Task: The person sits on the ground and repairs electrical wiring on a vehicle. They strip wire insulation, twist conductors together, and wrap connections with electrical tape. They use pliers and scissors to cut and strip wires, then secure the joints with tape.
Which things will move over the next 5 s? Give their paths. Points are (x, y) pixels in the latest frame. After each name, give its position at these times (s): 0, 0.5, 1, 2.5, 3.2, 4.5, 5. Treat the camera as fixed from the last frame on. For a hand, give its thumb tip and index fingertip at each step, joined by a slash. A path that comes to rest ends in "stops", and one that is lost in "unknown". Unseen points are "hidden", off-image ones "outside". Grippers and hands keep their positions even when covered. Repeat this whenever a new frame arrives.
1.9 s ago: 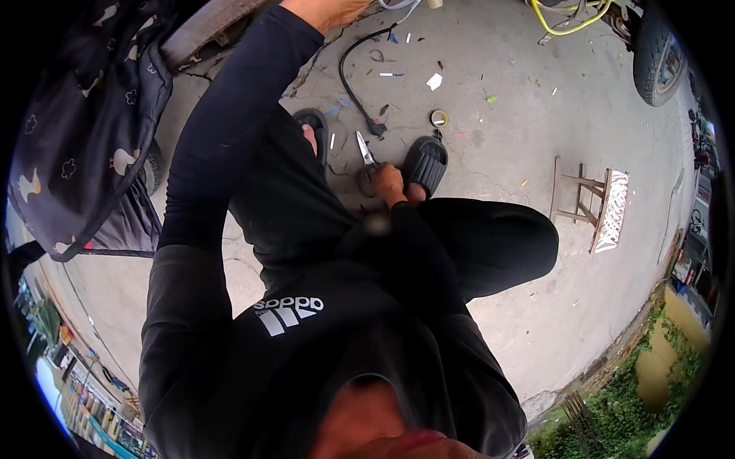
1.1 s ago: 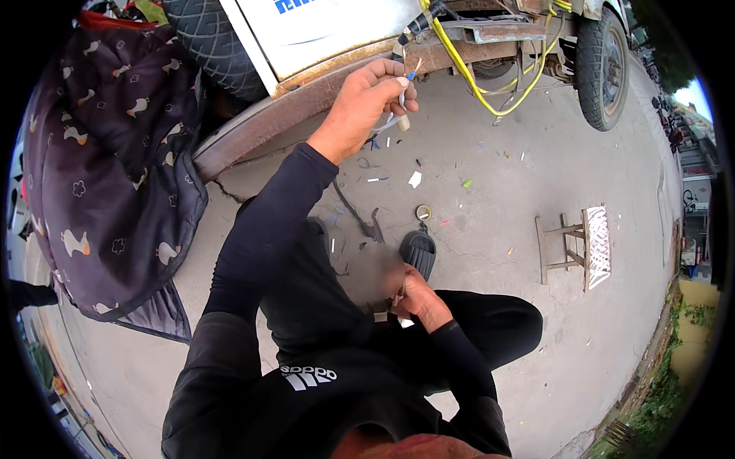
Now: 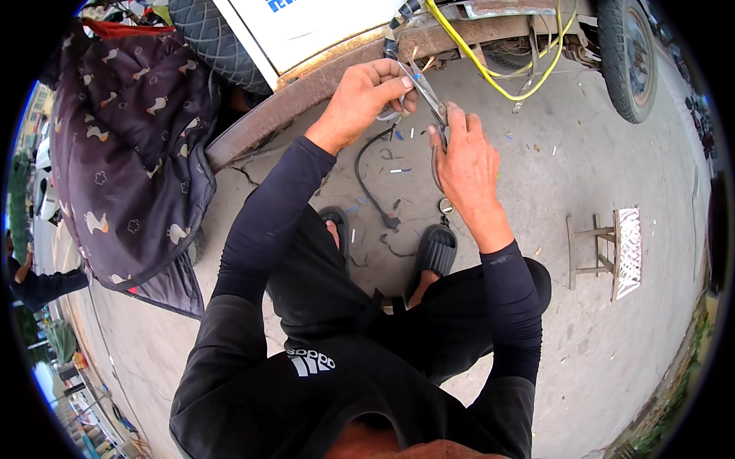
metal scissors: (440, 115) (450, 126) (474, 125) (387, 256) stops
white electrical cable: (396, 108) (383, 109) (280, 161) (359, 122) (374, 119) (372, 131) (363, 133)
left hand: (409, 81)/(415, 86) (384, 93)/(394, 97) (278, 176)/(290, 185) (374, 109)/(379, 120) (399, 163)/(401, 158) (393, 173)/(403, 164) (380, 174)/(391, 165)
right hand: (434, 132)/(449, 107) (417, 148)/(431, 136) (358, 206)/(377, 187) (393, 148)/(392, 113) (418, 172)/(422, 163) (412, 184)/(425, 182) (406, 179)/(412, 178)

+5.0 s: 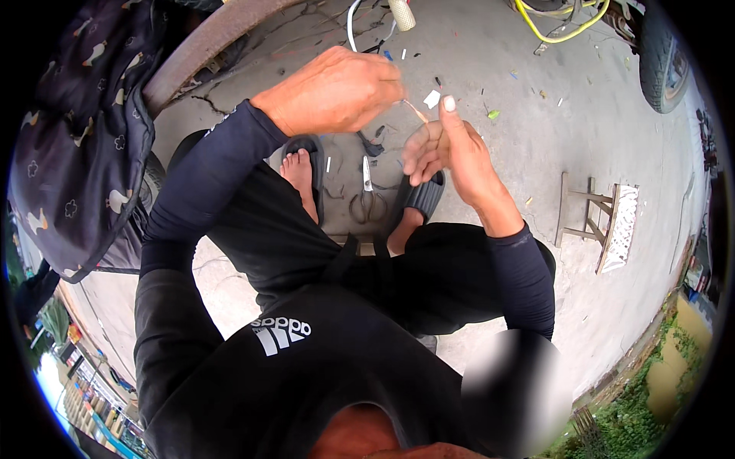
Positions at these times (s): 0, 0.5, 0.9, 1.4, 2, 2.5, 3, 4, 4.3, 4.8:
metal scissors: (367, 188) (367, 188) (367, 188) (367, 188) (367, 188) (367, 188) (367, 188) (368, 176) (369, 192) (461, 185)
white electrical cable: (351, 38) (351, 29) (343, 29) (356, 30) (311, 22) (350, 35) (354, 190) outside outside (190, 40)
black power cord with plug: (364, 139) (364, 139) (364, 139) (364, 139) (323, 67) (380, 132) (377, 216) (298, 91) (232, 175) (273, 197)
left hand: (375, 104)/(395, 90) (384, 98)/(401, 84) (378, 96)/(395, 82) (385, 108)/(400, 95) (292, 103)/(290, 100) (370, 124)/(373, 109) (392, 193)/(394, 176) (278, 46)/(300, 12) (236, 67)/(288, 34) (278, 133)/(298, 56)
right hand: (420, 118)/(427, 115) (421, 115)/(426, 124) (418, 105)/(431, 112) (432, 96)/(425, 112) (357, 32)/(356, 36) (394, 130)/(398, 127) (414, 198)/(415, 182) (358, 186)/(362, 180) (349, 204)/(354, 202) (386, 263)/(403, 217)

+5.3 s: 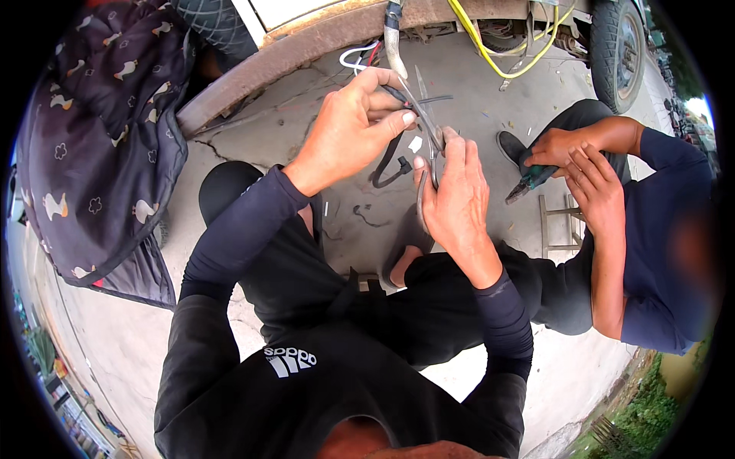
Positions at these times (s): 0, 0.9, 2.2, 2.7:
metal scissors: (433, 140) (421, 137) (421, 122) (407, 115)
white electrical cable: (348, 57) (388, 37) (357, 50) (350, 36)
black power cord with plug: (382, 161) (421, 125) (336, 161) (351, 148)
left hand: (406, 114)/(403, 85) (429, 95)/(426, 75) (392, 79)/(400, 88) (387, 68)/(387, 58)
right hand: (422, 161)/(445, 128) (436, 142)/(452, 110) (418, 137)/(426, 99) (400, 128)/(415, 89)

